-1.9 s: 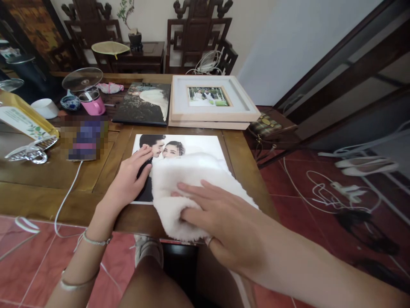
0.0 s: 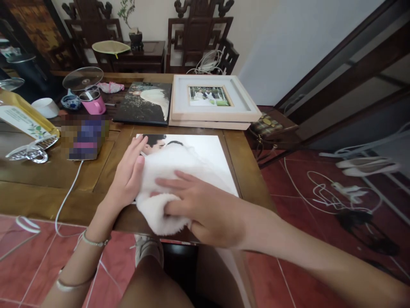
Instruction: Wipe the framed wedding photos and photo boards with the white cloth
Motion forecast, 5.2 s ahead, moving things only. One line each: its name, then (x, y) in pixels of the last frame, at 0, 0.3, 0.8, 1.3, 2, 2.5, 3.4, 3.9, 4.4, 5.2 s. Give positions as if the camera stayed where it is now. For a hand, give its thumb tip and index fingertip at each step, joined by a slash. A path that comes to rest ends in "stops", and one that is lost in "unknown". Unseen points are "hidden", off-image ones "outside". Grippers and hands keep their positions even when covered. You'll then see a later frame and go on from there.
white fluffy cloth: (174, 187) (193, 156) (160, 137) (222, 139) (215, 145) (223, 173) (215, 156) (216, 167) (218, 168) (208, 140)
left hand: (143, 157)/(149, 138) (154, 165)/(160, 151) (152, 166)/(164, 158) stops
right hand: (193, 216)/(163, 221) (219, 181)/(204, 183) (166, 151)/(157, 150) (238, 164)/(240, 161) (236, 170)/(236, 169) (242, 209)/(229, 207) (226, 189)/(210, 185) (235, 198)/(217, 196) (229, 202)/(208, 196) (212, 166)/(198, 160)

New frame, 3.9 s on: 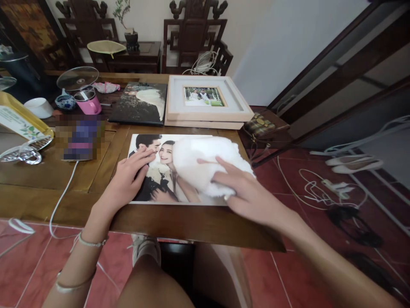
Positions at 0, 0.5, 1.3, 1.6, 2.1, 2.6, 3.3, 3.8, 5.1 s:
white fluffy cloth: (210, 166) (212, 166) (203, 140) (202, 190) (195, 137) (186, 199) (191, 164) (197, 141) (165, 180)
left hand: (150, 166)/(159, 157) (149, 166)/(159, 157) (149, 166)/(159, 157) (149, 166)/(158, 157) (149, 166)/(159, 157) (147, 166)/(156, 153) (145, 163)/(150, 150) (145, 164)/(151, 151) (135, 160)/(141, 139)
right hand: (229, 195)/(211, 194) (222, 199)/(203, 194) (206, 165)/(193, 159) (220, 225)/(190, 219) (200, 160)/(185, 156) (205, 231)/(174, 226) (196, 194)/(173, 185) (200, 166)/(184, 161) (169, 213)/(146, 211)

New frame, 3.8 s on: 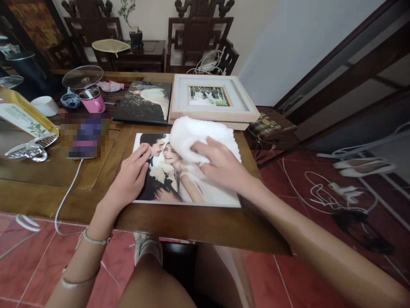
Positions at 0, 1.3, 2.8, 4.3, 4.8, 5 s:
white fluffy cloth: (202, 141) (169, 180) (226, 157) (215, 142) (214, 195) (210, 166)
left hand: (149, 163)/(155, 150) (141, 159)/(146, 138) (150, 163)/(154, 147) (154, 163)/(154, 146) stops
right hand: (205, 166)/(188, 160) (173, 213)/(150, 210) (237, 187)/(228, 184) (217, 167)/(204, 161) (224, 234)/(199, 227) (214, 198)/(194, 188)

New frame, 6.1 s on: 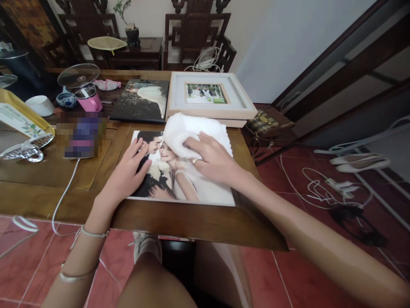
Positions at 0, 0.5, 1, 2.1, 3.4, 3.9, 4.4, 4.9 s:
white fluffy cloth: (195, 139) (186, 194) (189, 140) (184, 208) (197, 133) (206, 198) (205, 136) (210, 199)
left hand: (151, 162)/(150, 145) (147, 165)/(150, 145) (150, 162)/(150, 145) (142, 149)/(149, 143) (148, 162)/(149, 145) stops
right hand: (196, 162)/(180, 152) (199, 231)/(171, 223) (182, 163)/(168, 153) (187, 243)/(164, 244) (199, 144)/(198, 141) (224, 235)/(201, 234) (206, 159)/(192, 153) (236, 236)/(210, 236)

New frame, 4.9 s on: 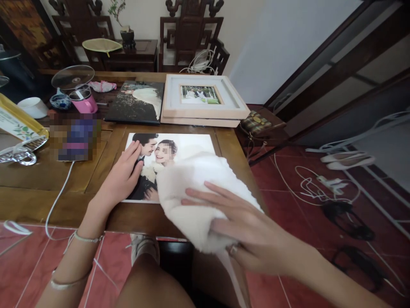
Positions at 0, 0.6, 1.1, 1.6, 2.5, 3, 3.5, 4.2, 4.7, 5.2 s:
white fluffy cloth: (205, 198) (200, 176) (197, 141) (205, 189) (203, 193) (198, 141) (203, 203) (203, 155) (201, 166) (202, 190)
right hand: (230, 235)/(205, 236) (211, 212)/(189, 206) (202, 163)/(187, 158) (233, 230)/(195, 220) (215, 231)/(191, 227) (203, 163)/(186, 158) (225, 241)/(198, 241) (208, 185)/(192, 181) (221, 196)/(198, 196) (214, 223)/(193, 221)

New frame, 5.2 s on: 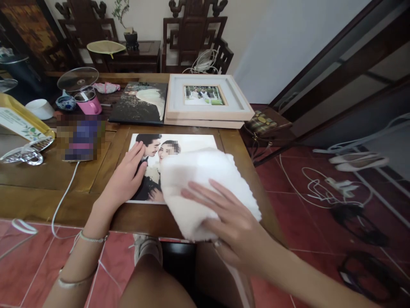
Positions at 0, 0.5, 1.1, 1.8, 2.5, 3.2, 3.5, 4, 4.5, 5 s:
white fluffy cloth: (206, 192) (203, 152) (210, 191) (209, 144) (199, 160) (201, 198) (204, 156) (195, 198) (200, 152) (193, 190)
right hand: (219, 224)/(198, 222) (211, 179)/(193, 173) (231, 231)/(209, 232) (212, 167)/(197, 163) (209, 192)/(185, 187) (222, 235)/(196, 235) (212, 187)/(191, 182) (209, 233)/(185, 232) (203, 180)/(185, 172) (205, 224)/(182, 221)

